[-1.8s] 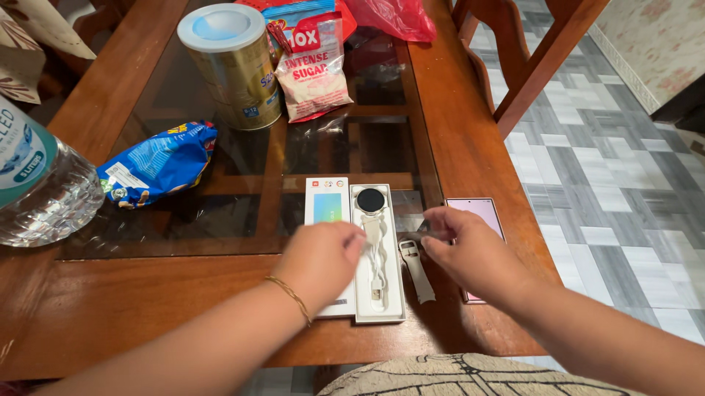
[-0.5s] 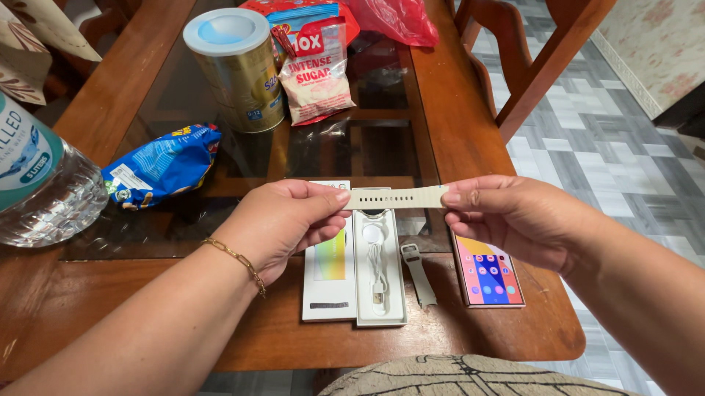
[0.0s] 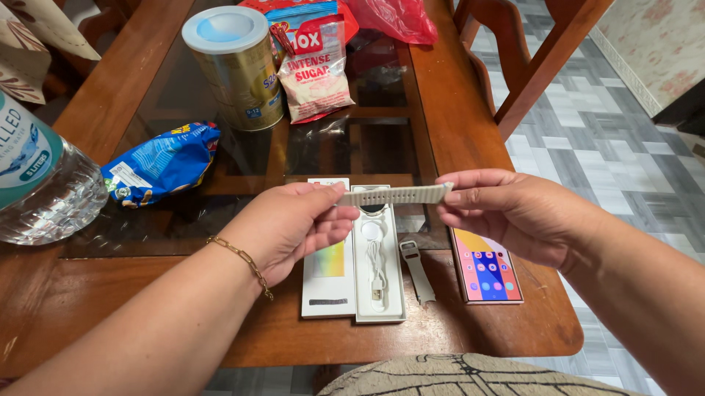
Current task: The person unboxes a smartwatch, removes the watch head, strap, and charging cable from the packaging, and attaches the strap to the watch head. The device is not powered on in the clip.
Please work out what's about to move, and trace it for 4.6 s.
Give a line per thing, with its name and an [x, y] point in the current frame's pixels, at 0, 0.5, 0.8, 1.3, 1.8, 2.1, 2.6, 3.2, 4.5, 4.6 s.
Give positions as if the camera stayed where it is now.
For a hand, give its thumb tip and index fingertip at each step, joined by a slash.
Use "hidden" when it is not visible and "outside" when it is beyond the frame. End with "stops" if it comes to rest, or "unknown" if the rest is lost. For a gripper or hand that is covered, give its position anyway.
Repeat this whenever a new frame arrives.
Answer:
cream perforated watch strap: [393, 196] [395, 194] [397, 195] [426, 226] [441, 266] stops
white charging cable: [374, 261] [374, 261] [374, 261] [374, 261] [374, 261] [374, 261] [374, 261] [373, 261] [404, 234] [407, 233]
left hand: [339, 188]/[344, 198] [347, 205]/[347, 192] [357, 216]/[355, 208] [398, 250]/[391, 243] [359, 259]/[356, 250] [355, 262]/[352, 254] [367, 267]/[364, 261] [359, 267]/[356, 263] [373, 233]/[374, 228] [372, 219]/[375, 212]
right hand: [457, 191]/[442, 185] [458, 187]/[456, 177] [457, 174]/[454, 166] [438, 209]/[428, 214] [438, 253]/[441, 250] [430, 250]/[444, 249] [429, 246]/[446, 251] [379, 283]/[388, 262] [424, 238]/[415, 250] [431, 246]/[421, 256]

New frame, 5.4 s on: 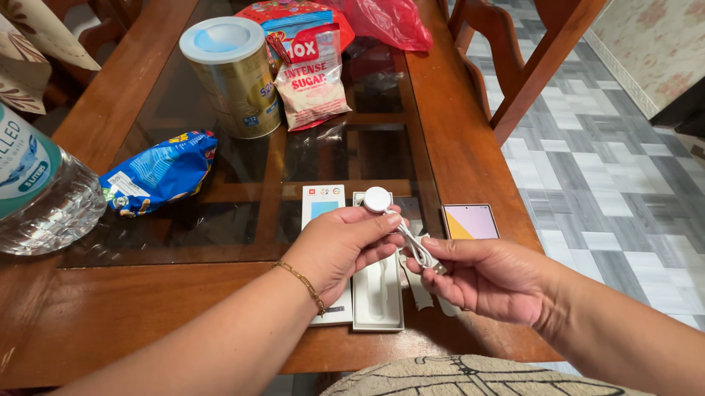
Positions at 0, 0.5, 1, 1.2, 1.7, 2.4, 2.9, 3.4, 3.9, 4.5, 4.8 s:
white charging cable: [405, 232] [405, 222] [403, 206] [405, 207] [413, 215] [430, 191] [430, 190] [428, 189] [419, 214] stops
left hand: [390, 215]/[398, 217] [378, 208]/[384, 208] [367, 210]/[370, 202] [374, 217]/[374, 207] [404, 235]/[399, 230] [371, 206]/[367, 204] [368, 199]/[364, 199] [364, 206]/[365, 206] [366, 213]/[369, 215] [373, 214]/[377, 214] [365, 215]/[364, 206]
right hand: [435, 239]/[415, 252] [436, 216]/[426, 219] [448, 198]/[435, 190] [451, 195]/[439, 187] [424, 205]/[416, 213] [430, 189]/[431, 194] [427, 191]/[430, 192] [426, 193]/[433, 197] [404, 216]/[390, 211] [391, 203]/[386, 204] [394, 201]/[390, 203]

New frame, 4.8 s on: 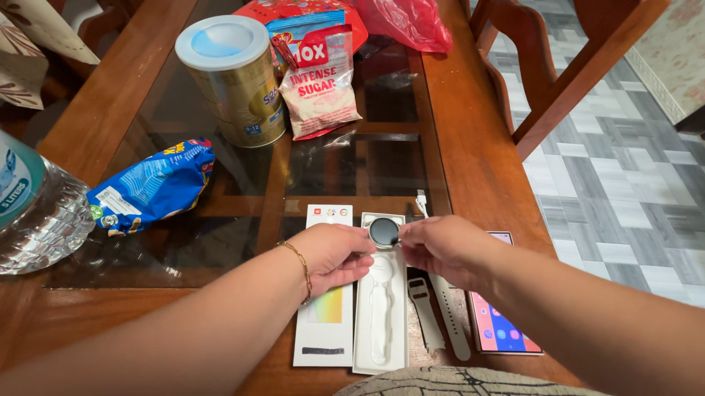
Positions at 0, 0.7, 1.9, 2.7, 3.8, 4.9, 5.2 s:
round smartwatch head: [383, 232] [404, 227] [414, 235] [420, 245] [413, 225] [408, 245] [399, 237]
left hand: [372, 249]/[371, 235] [380, 228]/[383, 234] [388, 236]/[404, 234] [395, 245]/[419, 245] [401, 254]/[402, 224] [395, 232]/[404, 222] [391, 231]/[399, 221]
right hand: [404, 231]/[400, 233] [422, 212]/[412, 216] [452, 199]/[428, 211] [449, 222]/[424, 223] [458, 210]/[435, 216] [448, 218]/[429, 226] [437, 246]/[420, 241]

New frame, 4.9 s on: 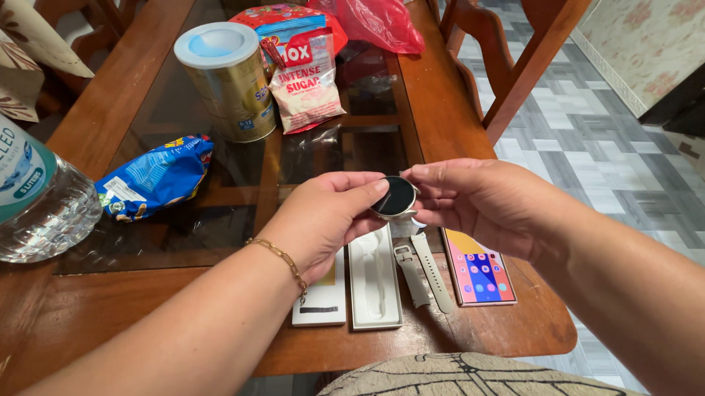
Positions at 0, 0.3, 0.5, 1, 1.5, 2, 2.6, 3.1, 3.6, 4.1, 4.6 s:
cream buckle watch strap: [412, 276] [412, 276] [412, 276] [412, 276] [412, 276] [412, 276] [412, 276] [412, 276] [412, 276] [407, 275] [404, 242]
round smartwatch head: [392, 197] [384, 190] [388, 189] [402, 183] [402, 186] [395, 186] [395, 195] [374, 199] [378, 201] [375, 205] [352, 206]
left hand: [380, 184]/[388, 180] [376, 184]/[384, 178] [377, 187]/[379, 183] [386, 184]/[397, 193] [380, 178]/[397, 187] [384, 196]/[386, 173] [388, 195]/[396, 192] [371, 199]/[374, 198] [374, 202]/[375, 199] [373, 205]/[374, 199] [387, 215]/[370, 208]
right hand: [425, 169]/[410, 180] [416, 192]/[403, 194] [421, 185]/[404, 186] [431, 159]/[412, 169] [425, 165]/[413, 176] [427, 168]/[405, 172] [423, 172]/[402, 178] [418, 266]/[424, 269] [406, 289]/[429, 292] [412, 285]/[424, 279] [420, 249]/[415, 249]

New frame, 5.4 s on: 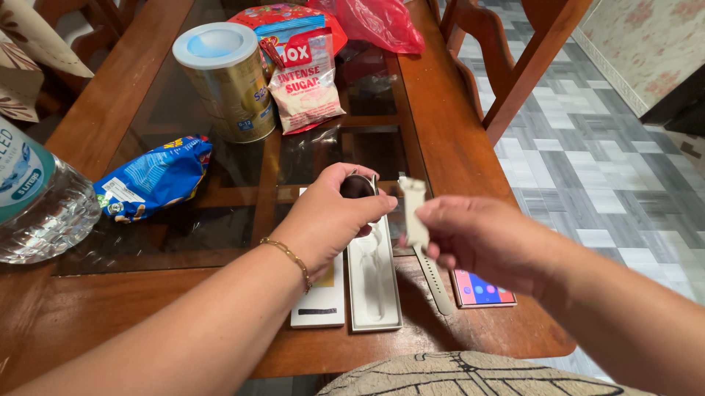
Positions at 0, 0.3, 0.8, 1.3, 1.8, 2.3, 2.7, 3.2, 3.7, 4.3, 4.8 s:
cream buckle watch strap: [414, 212] [435, 162] [436, 150] [440, 139] [438, 148] [436, 149] [449, 134] [456, 130] [459, 125] [465, 114] [469, 118]
round smartwatch head: [357, 188] [373, 181] [387, 169] [408, 176] [406, 177] [404, 176] [408, 169] [411, 163] [409, 160] [408, 163] [408, 169]
left hand: [395, 200]/[378, 179] [397, 199]/[397, 174] [410, 189]/[418, 163] [429, 172]/[431, 170] [422, 166]/[433, 172] [426, 170]/[427, 164] [432, 183]/[424, 156] [435, 184]/[428, 159] [433, 175]/[425, 159] [433, 167]/[429, 169] [420, 148]/[427, 166]
right hand: [427, 214]/[419, 224] [447, 165]/[441, 170] [452, 152]/[439, 156] [459, 141]/[445, 152] [457, 148]/[448, 161] [456, 145]/[449, 157] [459, 135]/[444, 139] [459, 135]/[451, 144] [456, 135]/[460, 143] [456, 125]/[434, 129] [450, 132]/[441, 143]

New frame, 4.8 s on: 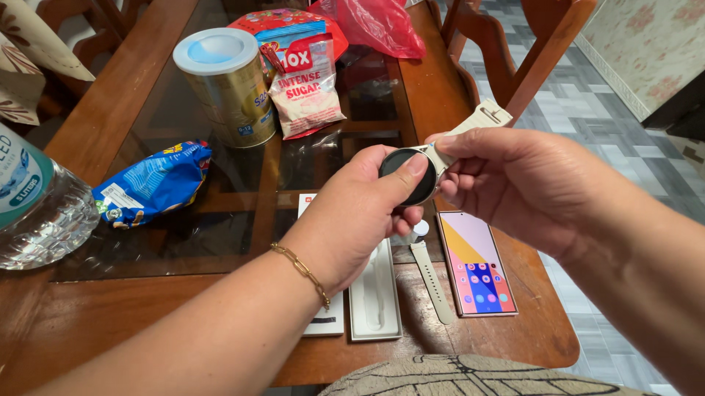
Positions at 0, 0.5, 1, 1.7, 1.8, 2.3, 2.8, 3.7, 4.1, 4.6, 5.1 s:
cream buckle watch strap: [469, 129] [472, 131] [476, 129] [483, 109] [483, 108] [489, 106] [486, 111] [484, 115] [478, 120] [476, 119] [468, 135]
round smartwatch head: [408, 176] [407, 179] [406, 175] [420, 151] [420, 151] [416, 159] [411, 161] [405, 166] [406, 160] [399, 154] [397, 164]
left hand: [420, 155]/[427, 173] [418, 156]/[432, 173] [413, 152]/[424, 169] [412, 119]/[442, 141] [414, 120]/[443, 140] [420, 129]/[437, 159] [420, 139]/[430, 158] [422, 162]/[412, 170] [432, 168]/[421, 171] [427, 184]/[412, 167] [425, 193]/[410, 180]
right hand: [450, 139]/[440, 150] [450, 144]/[433, 155] [448, 143]/[426, 147] [462, 116]/[447, 123] [462, 116]/[447, 125] [461, 117]/[449, 128] [460, 122]/[455, 130] [461, 113]/[455, 131] [468, 110]/[445, 132] [469, 122]/[453, 141] [453, 141]/[442, 151]

